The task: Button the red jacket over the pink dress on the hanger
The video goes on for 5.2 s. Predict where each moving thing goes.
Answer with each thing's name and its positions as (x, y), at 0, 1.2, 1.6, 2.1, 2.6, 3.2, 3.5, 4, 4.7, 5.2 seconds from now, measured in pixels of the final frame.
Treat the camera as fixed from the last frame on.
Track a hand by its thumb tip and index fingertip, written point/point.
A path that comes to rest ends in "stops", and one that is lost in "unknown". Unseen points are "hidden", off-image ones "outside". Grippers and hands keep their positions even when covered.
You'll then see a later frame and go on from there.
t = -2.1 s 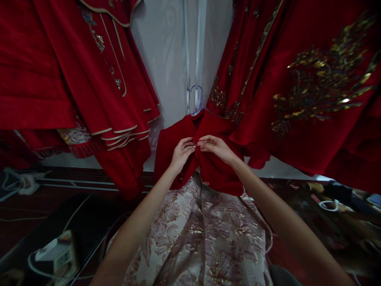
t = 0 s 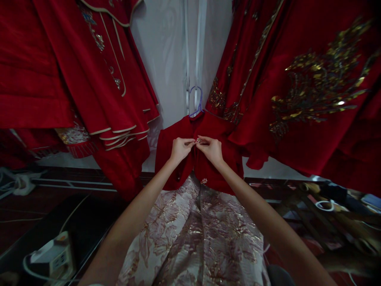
left hand: (195, 143)/(197, 140) (194, 152)/(195, 148) (194, 155)/(199, 158) (184, 163)/(184, 158) (175, 157)/(171, 152) (177, 157)/(177, 154) (177, 157)/(177, 155) (180, 182)/(179, 175) (183, 179)/(181, 175) (185, 177)/(183, 174)
right hand: (197, 144)/(197, 136) (202, 155)/(205, 147) (206, 159)/(204, 158) (185, 167)/(191, 160) (180, 154)/(186, 151) (180, 154)/(183, 151) (181, 154)/(182, 151) (196, 172)/(198, 167) (195, 179)/(197, 175) (188, 174)/(190, 172)

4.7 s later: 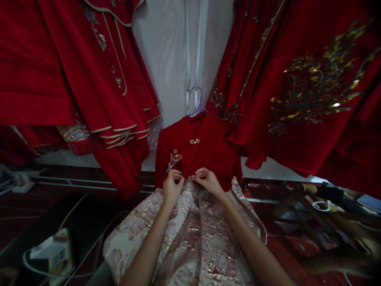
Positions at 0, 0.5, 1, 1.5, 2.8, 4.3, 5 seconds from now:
red jacket with jeweled clasps: (199, 151) (199, 151) (200, 151) (200, 151) (202, 152) (209, 154) (202, 152)
left hand: (182, 177)/(180, 174) (184, 176)/(183, 173) (184, 177)/(183, 174) (183, 179)/(183, 176) (180, 159)/(181, 159) (201, 145)/(199, 143) (192, 145)/(188, 144)
right hand: (194, 178)/(196, 174) (188, 173)/(189, 170) (189, 174)/(187, 174) (198, 174)/(197, 171) (201, 179)/(200, 178) (216, 186)/(215, 185) (191, 132)/(190, 125)

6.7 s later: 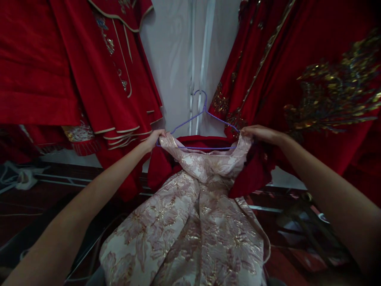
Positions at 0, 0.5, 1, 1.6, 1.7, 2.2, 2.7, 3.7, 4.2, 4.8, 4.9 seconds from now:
red jacket with jeweled clasps: (205, 143) (208, 158) (208, 158) (208, 158) (208, 158) (208, 158) (208, 158) (208, 158) (169, 168) (166, 165) (163, 160)
pink brocade dress: (196, 218) (196, 221) (193, 228) (197, 227) (197, 227) (196, 224) (194, 222) stops
left hand: (165, 134)/(166, 136) (164, 136)/(166, 133) (186, 161)/(187, 162) (199, 160)/(199, 161) (199, 159)/(199, 161) (209, 154)/(211, 156) (163, 139)/(165, 141) (167, 132)/(168, 133) (168, 165)/(166, 162) (162, 147)/(161, 149) (162, 126)/(162, 128)
right hand: (241, 132)/(241, 136) (244, 134)/(245, 135) (233, 160)/(232, 159) (258, 148)/(256, 147) (257, 146)/(257, 145) (240, 128)/(239, 126) (234, 129)/(236, 128) (234, 129)/(238, 130) stops

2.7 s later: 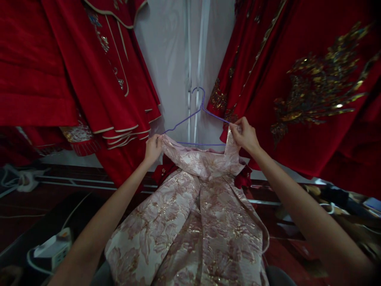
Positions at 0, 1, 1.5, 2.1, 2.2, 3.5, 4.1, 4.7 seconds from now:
red jacket with jeweled clasps: (167, 169) (167, 169) (169, 165) (165, 162) (161, 157) (192, 140) (199, 135) (205, 136)
pink brocade dress: (195, 216) (196, 216) (196, 215) (197, 213) (197, 214) (194, 229) stops
left hand: (162, 137)/(164, 139) (165, 130)/(167, 131) (168, 162)/(166, 159) (161, 145)/(161, 147) (161, 124)/(161, 126) (174, 121)/(176, 126) (182, 127)/(181, 131) (191, 137)/(189, 134)
right hand: (232, 124)/(234, 123) (232, 125)/(236, 125) (230, 126)/(234, 128) (231, 126)/(234, 127) (231, 126)/(235, 127) (214, 128)/(216, 125) (247, 133)/(246, 126) (226, 134)/(229, 134)

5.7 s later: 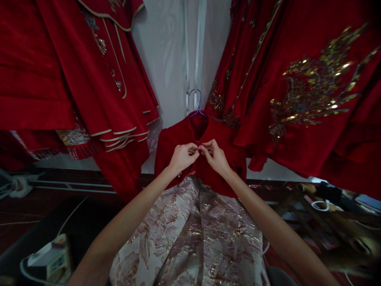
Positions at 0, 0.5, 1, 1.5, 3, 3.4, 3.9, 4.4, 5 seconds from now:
left hand: (198, 152)/(201, 151) (200, 152)/(201, 152) (199, 151)/(206, 150) (192, 154)/(195, 154) (183, 158)/(183, 155) (183, 159)/(183, 156) (178, 181)/(176, 171) (188, 180)/(186, 173) (186, 176)/(185, 174)
right hand: (203, 148)/(204, 147) (202, 150)/(204, 148) (202, 152)/(208, 142) (213, 166)/(216, 161) (186, 156)/(186, 154) (187, 155)/(186, 154) (198, 173)/(198, 168) (198, 182)/(199, 177) (190, 173)/(191, 171)

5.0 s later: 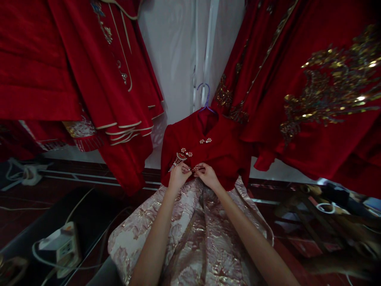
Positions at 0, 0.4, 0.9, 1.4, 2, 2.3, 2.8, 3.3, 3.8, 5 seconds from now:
red jacket with jeweled clasps: (207, 149) (207, 150) (206, 149) (206, 149) (206, 149) (206, 149) (206, 150) (208, 151) (209, 154) (206, 129)
left hand: (190, 173)/(190, 171) (192, 175)/(191, 172) (191, 173)/(191, 173) (191, 173)/(191, 172) (190, 176)/(188, 170) (192, 173)/(189, 172) (188, 164)/(187, 161) (187, 156)/(188, 155) (205, 146)/(206, 142) (191, 118)/(189, 119)
right hand: (194, 170)/(196, 168) (194, 170)/(194, 168) (194, 170)/(194, 168) (193, 170)/(193, 168) (203, 172)/(202, 167) (198, 173)/(197, 169) (198, 179)/(199, 176) (207, 183)/(206, 180) (215, 191)/(213, 188) (230, 129)/(231, 127)

